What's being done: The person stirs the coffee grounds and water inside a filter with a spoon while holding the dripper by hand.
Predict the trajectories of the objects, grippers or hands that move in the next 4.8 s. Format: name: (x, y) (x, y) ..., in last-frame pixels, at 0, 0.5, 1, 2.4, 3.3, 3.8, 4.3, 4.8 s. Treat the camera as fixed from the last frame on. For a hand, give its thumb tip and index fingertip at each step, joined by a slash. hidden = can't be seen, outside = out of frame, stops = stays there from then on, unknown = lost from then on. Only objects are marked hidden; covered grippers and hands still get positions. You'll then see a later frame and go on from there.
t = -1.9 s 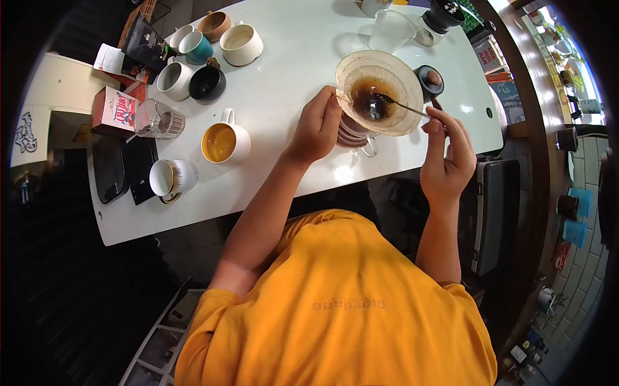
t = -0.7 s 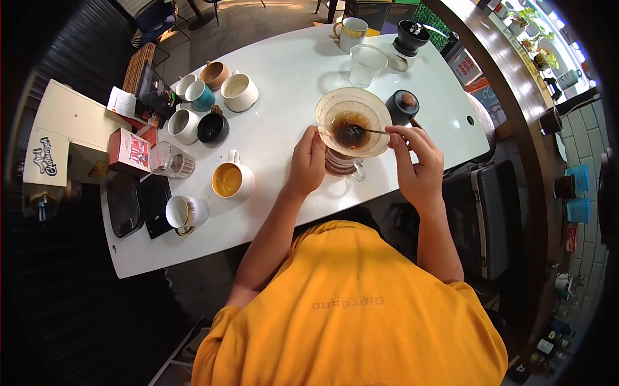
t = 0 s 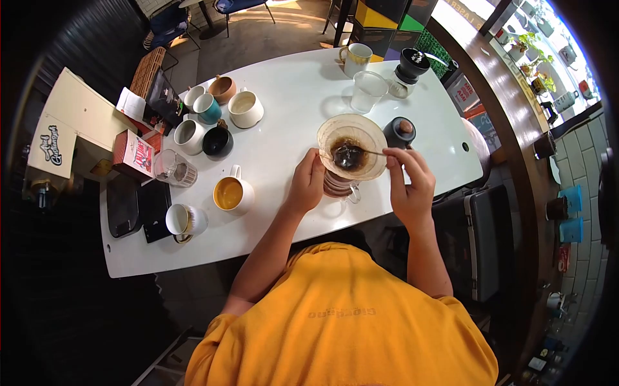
metal spoon: (368, 152) (370, 160) (365, 164) (364, 165) (371, 162) (372, 153) (365, 160) (363, 167)
right hand: (391, 159)/(388, 152) (391, 165)/(388, 159) (391, 168)/(388, 162) (386, 174)/(384, 169) (397, 176)/(395, 168) (391, 167)/(391, 160) (382, 172)/(381, 165) (385, 179)/(383, 173)

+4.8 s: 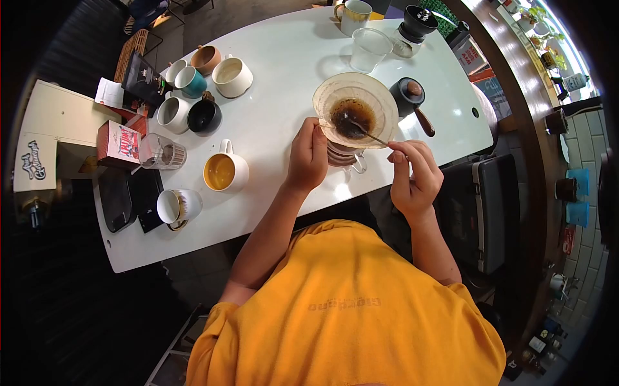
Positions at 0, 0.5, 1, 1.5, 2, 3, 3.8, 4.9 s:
metal spoon: (370, 136) (374, 140) (384, 125) (382, 120) (372, 129) (377, 141) (377, 129) (376, 132)
right hand: (396, 150)/(394, 143) (405, 156)/(402, 150) (417, 134)/(413, 127) (405, 137)/(405, 129) (396, 139)/(395, 133) (411, 155)/(407, 148) (401, 139)/(400, 133) (401, 138)/(399, 132)

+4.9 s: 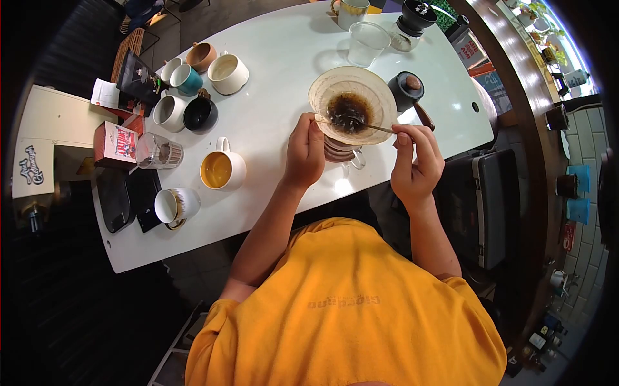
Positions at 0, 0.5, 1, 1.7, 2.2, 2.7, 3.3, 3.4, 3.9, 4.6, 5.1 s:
metal spoon: (374, 127) (376, 124) (381, 119) (387, 121) (383, 113) (390, 95) (378, 115) (378, 121) (384, 110) (371, 126) (379, 105)
left hand: (315, 122)/(325, 123) (305, 119)/(314, 117) (173, 250)/(190, 252) (304, 281)/(302, 282) (290, 272)/(296, 274) (304, 163)/(302, 165) (314, 121)/(328, 123) (313, 120)/(329, 123) (314, 119)/(332, 120) (313, 123)/(328, 122) (311, 122)/(326, 119)
right hand: (400, 134)/(398, 128) (400, 129)/(397, 123) (403, 121)/(400, 115) (405, 122)/(402, 114) (404, 111)/(401, 103) (422, 101)/(419, 92) (407, 123)/(405, 116) (407, 127)/(407, 121) (408, 123)/(409, 114) (391, 133)/(391, 126) (405, 118)/(405, 111)

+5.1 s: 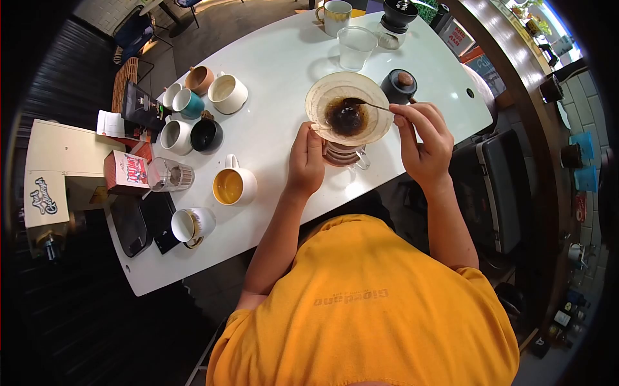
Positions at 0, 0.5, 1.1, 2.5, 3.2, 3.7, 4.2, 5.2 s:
metal spoon: (372, 105) (375, 119) (372, 120) (372, 117) (371, 114) (374, 118) (377, 118) (383, 115)
right hand: (398, 114)/(397, 107) (399, 120)/(395, 114) (398, 119)/(392, 109) (396, 123)/(394, 114) (396, 119)/(391, 109) (397, 119)/(393, 110) (403, 119)/(399, 109) (416, 118)/(412, 107)

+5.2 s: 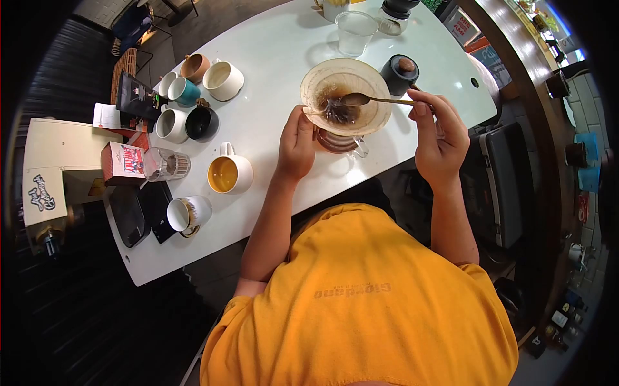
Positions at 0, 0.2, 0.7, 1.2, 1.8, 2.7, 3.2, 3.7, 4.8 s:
right hand: (416, 104)/(412, 93) (425, 105)/(421, 91) (428, 104)/(423, 91) (426, 102)/(422, 89) (429, 101)/(424, 89) (425, 100)/(421, 88) (426, 100)/(420, 86) (427, 99)/(422, 85) (433, 103)/(429, 89)

